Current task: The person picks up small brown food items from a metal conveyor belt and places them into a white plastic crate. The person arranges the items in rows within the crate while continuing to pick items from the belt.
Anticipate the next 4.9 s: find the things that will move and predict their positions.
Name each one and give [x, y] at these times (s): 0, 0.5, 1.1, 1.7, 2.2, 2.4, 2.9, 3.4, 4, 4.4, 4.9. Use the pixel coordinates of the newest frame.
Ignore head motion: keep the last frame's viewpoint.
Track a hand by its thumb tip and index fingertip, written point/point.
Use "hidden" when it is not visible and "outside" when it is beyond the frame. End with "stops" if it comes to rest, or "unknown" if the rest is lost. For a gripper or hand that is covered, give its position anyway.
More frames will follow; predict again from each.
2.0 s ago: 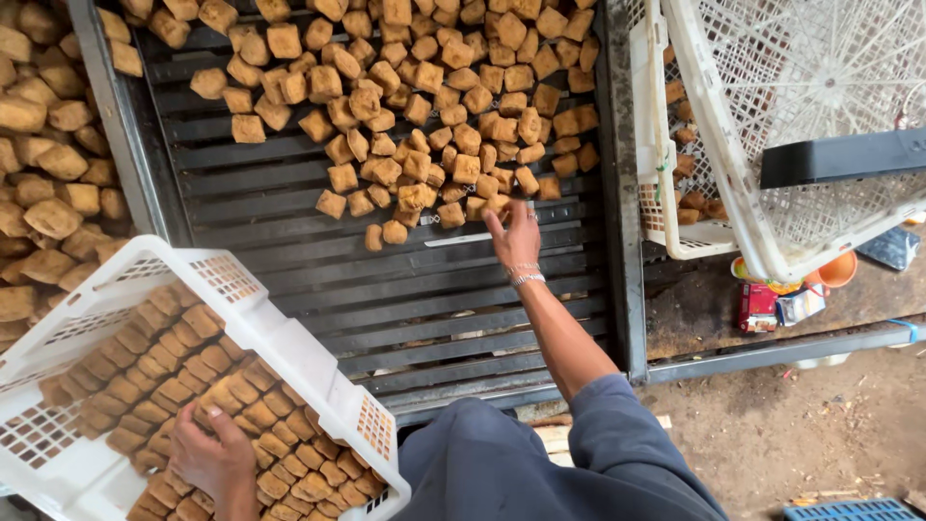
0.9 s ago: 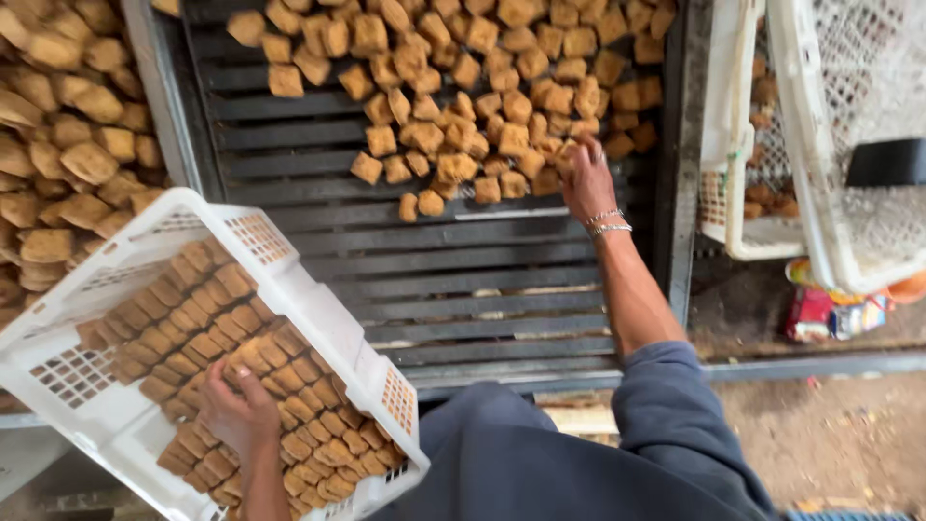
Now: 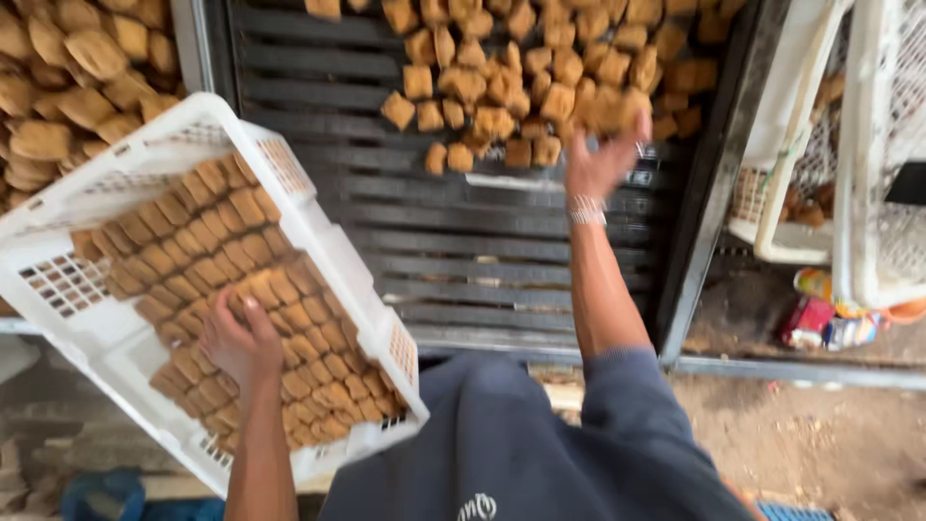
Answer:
white plastic crate with rows of fried tofu: [217, 297] [207, 319] [249, 340] [235, 357] [249, 350] [263, 326] [230, 314] [225, 298] [223, 293] [230, 300] [227, 305]
handful of fried tofu cubes: [608, 111] [521, 77] [489, 47] [185, 325] [196, 334] hidden hidden hidden hidden hidden hidden
handful of fried tofu cubes: hidden hidden hidden hidden hidden hidden [529, 146] [562, 136] [494, 104] [484, 153] [549, 135]
left hand: [254, 315]/[232, 305] [240, 320]/[226, 304] [252, 326]/[239, 313] [246, 362]/[246, 357] [136, 345]/[188, 351] [181, 342]/[196, 343] [111, 355]/[100, 348] [145, 363]/[128, 374] [143, 359]/[124, 365] [148, 362]/[134, 368] [144, 364]/[132, 371]
right hand: [572, 145]/[630, 125] [507, 113]/[526, 74] [459, 51]/[509, 3] [223, 323]/[183, 327] [215, 340]/[219, 328] [192, 355]/[186, 335] [520, 150]/[517, 141] [541, 150]/[553, 128] [480, 120]/[507, 96] [489, 165]/[499, 138] [543, 141]/[553, 116]

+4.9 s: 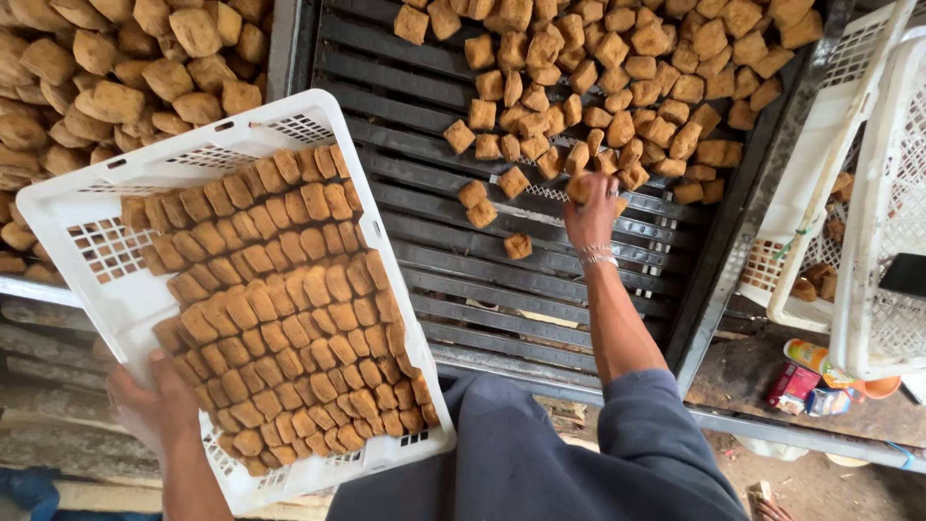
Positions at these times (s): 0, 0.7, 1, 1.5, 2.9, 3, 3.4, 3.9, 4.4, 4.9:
white plastic crate with rows of fried tofu: [249, 301] [245, 300] [248, 295] [257, 290] [269, 352] [272, 342] [277, 348] [253, 303] [251, 279] [241, 264]
handful of fried tofu cubes: [584, 187] [566, 184] [514, 171] [522, 229] [277, 273] [280, 258] [278, 271] hidden hidden hidden
left hand: [158, 352]/[140, 357] [159, 353]/[138, 358] [158, 348]/[137, 355] [169, 348]/[141, 352] [249, 270]/[256, 258] [249, 274]/[252, 260] [255, 291]/[250, 263] [257, 265]/[242, 253] [247, 260]/[234, 265] [242, 246]/[233, 251]
right hand: [578, 191]/[592, 171] [550, 193]/[566, 167] [502, 188]/[518, 160] [506, 252]/[528, 228] [299, 272]/[252, 256] [318, 264]/[282, 245] [294, 273]/[297, 255] [384, 202]/[379, 170] [604, 185]/[643, 152] [700, 193]/[708, 177]

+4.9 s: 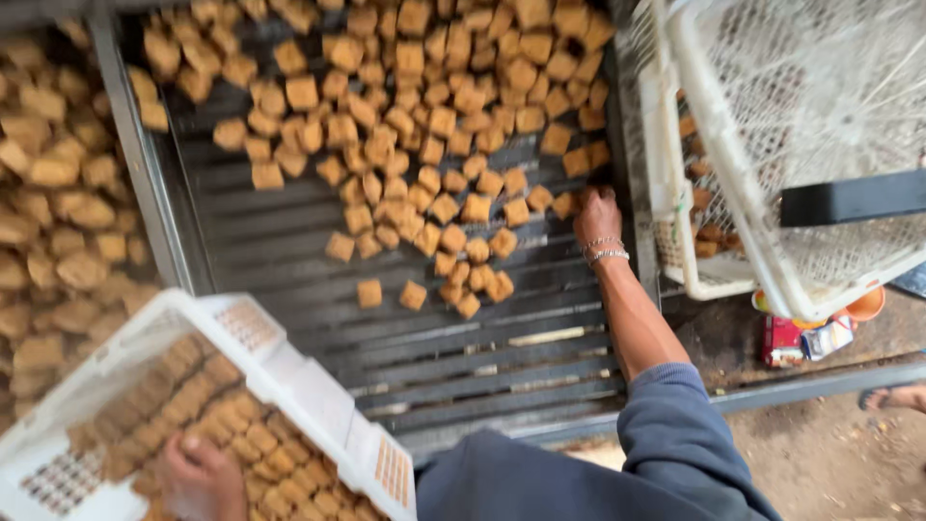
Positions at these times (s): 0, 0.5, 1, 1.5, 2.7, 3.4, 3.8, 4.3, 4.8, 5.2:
white plastic crate with rows of fried tofu: [195, 456] [200, 460] [201, 468] [198, 478] [256, 479] [268, 503] [263, 495] [210, 486] [217, 461] [221, 461]
handful of fried tofu cubes: [582, 200] [559, 202] [542, 185] [518, 172] [267, 266] [191, 484] hidden hidden hidden hidden
handful of fried tofu cubes: hidden hidden hidden hidden hidden hidden hidden [523, 259] [506, 280] [511, 257]
left hand: [189, 443]/[187, 446] [188, 445]/[180, 445] [190, 449]/[180, 449] [187, 456]/[177, 454] [228, 452]/[221, 441] [121, 512]/[168, 490] [160, 495]/[166, 491] outside/[107, 519] outside outside
right hand: [587, 210]/[587, 194] [554, 217]/[561, 197] [533, 208]/[542, 185] [509, 195]/[523, 171] [282, 309]/[268, 254] [218, 468]/[211, 461] [182, 518]/[154, 504] [512, 262]/[522, 245] [502, 298]/[511, 276] [503, 271]/[511, 253]

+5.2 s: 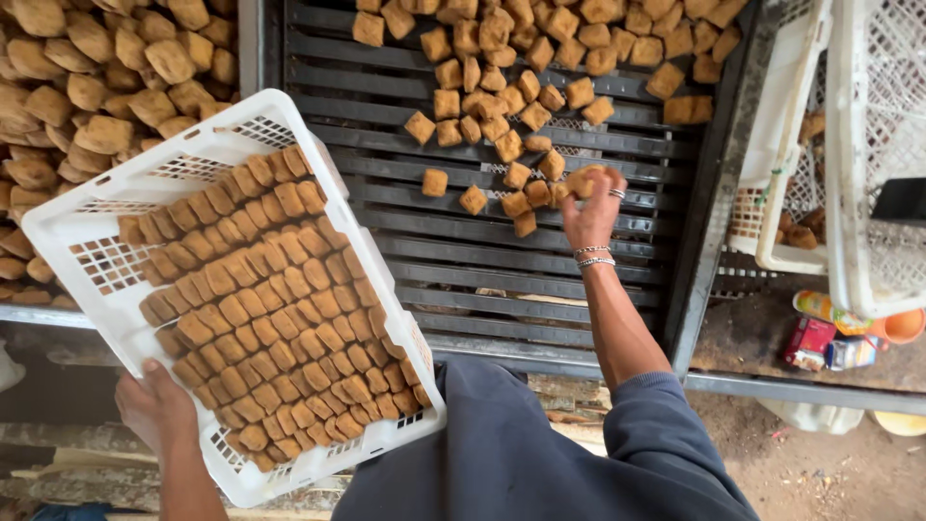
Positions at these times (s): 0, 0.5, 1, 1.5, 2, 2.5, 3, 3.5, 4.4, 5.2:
white plastic crate with rows of fried tofu: [243, 297] [235, 298] [244, 306] [247, 308] [242, 312] [262, 315] [256, 351] [281, 344] [246, 302] [240, 317]
handful of fried tofu cubes: [584, 181] [581, 182] [528, 136] [482, 181] [435, 176] [390, 169] [260, 232] [264, 245] hidden hidden
left hand: [151, 361]/[137, 368] [154, 363]/[138, 369] [156, 369]/[143, 376] [153, 367]/[146, 380] [142, 373]/[137, 383] [138, 374]/[132, 376] [198, 247]/[195, 220] [242, 264]/[228, 237] [234, 259]/[205, 232] [230, 268]/[199, 240]
right hand: [570, 195]/[588, 175] [569, 202]/[594, 175] [508, 164]/[528, 132] [479, 204]/[485, 167] [439, 206]/[441, 173] [412, 187]/[394, 161] [290, 248]/[242, 227] [280, 249]/[280, 233] [477, 146]/[479, 114] [551, 199]/[552, 183]

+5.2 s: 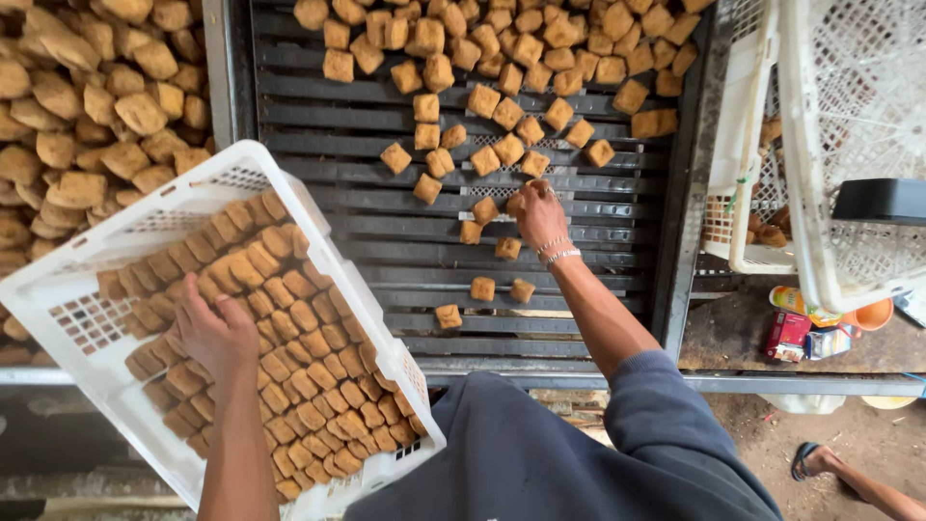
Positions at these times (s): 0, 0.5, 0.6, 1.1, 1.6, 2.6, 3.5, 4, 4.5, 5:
white plastic crate with rows of fried tofu: [234, 340] [230, 337] [229, 334] [228, 336] [231, 328] [241, 344] [257, 364] [271, 369] [254, 370] [266, 373]
handful of fried tofu cubes: [521, 203] [509, 257] [484, 285] [501, 209] [507, 147] [449, 140] [109, 281] [150, 316] hidden hidden
left hand: [222, 295]/[191, 270] [223, 298]/[192, 274] [221, 299]/[191, 274] [219, 296]/[190, 272] [222, 289]/[192, 263] [225, 292]/[195, 278] [262, 308]/[224, 292] [93, 314]/[127, 313] [133, 320]/[135, 320] [304, 264]/[282, 260]
right hand: [524, 207]/[524, 191] [509, 268]/[513, 258] [492, 291]/[493, 282] [492, 230]/[507, 210] [508, 160]/[524, 131] [447, 173]/[459, 136] [165, 299]/[99, 275] [197, 320]/[195, 309] [167, 270]/[174, 265] [305, 253]/[289, 225]

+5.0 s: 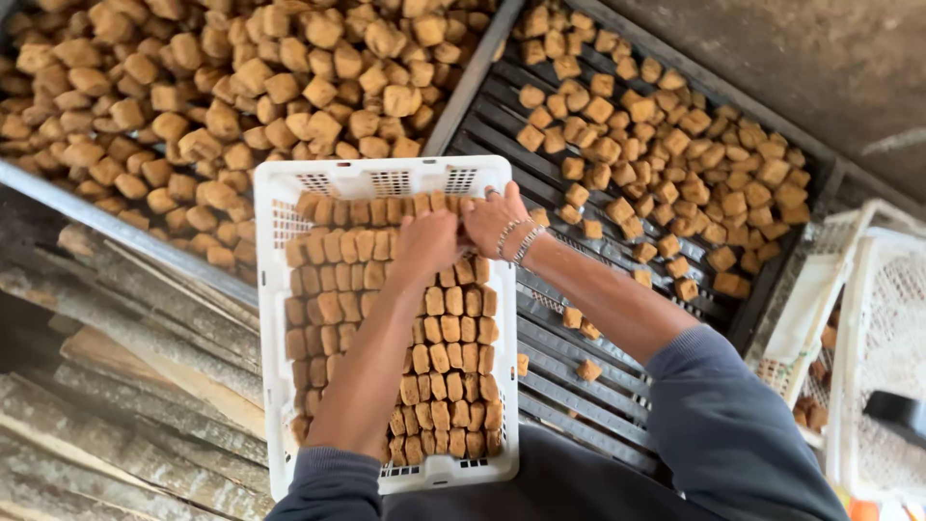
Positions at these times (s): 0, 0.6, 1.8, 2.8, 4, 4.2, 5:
white plastic crate with rows of fried tofu: [388, 321] [404, 293] [444, 279] [436, 279] [429, 316] [420, 316] [421, 325]
handful of fried tofu cubes: hidden hidden [668, 259] [648, 186] [561, 184] [582, 127] [469, 214]
left hand: [469, 246]/[450, 236] [484, 245]/[465, 221] [509, 269]/[466, 228] [505, 267]/[473, 227] [509, 271]/[480, 231] [506, 275]/[479, 235] [455, 213]/[448, 203]
right hand: [476, 237]/[475, 211] [554, 261]/[562, 237] [658, 268]/[675, 254] [644, 202]/[654, 180] [551, 202]/[572, 168] [553, 162]/[602, 120] [476, 217]/[476, 213]

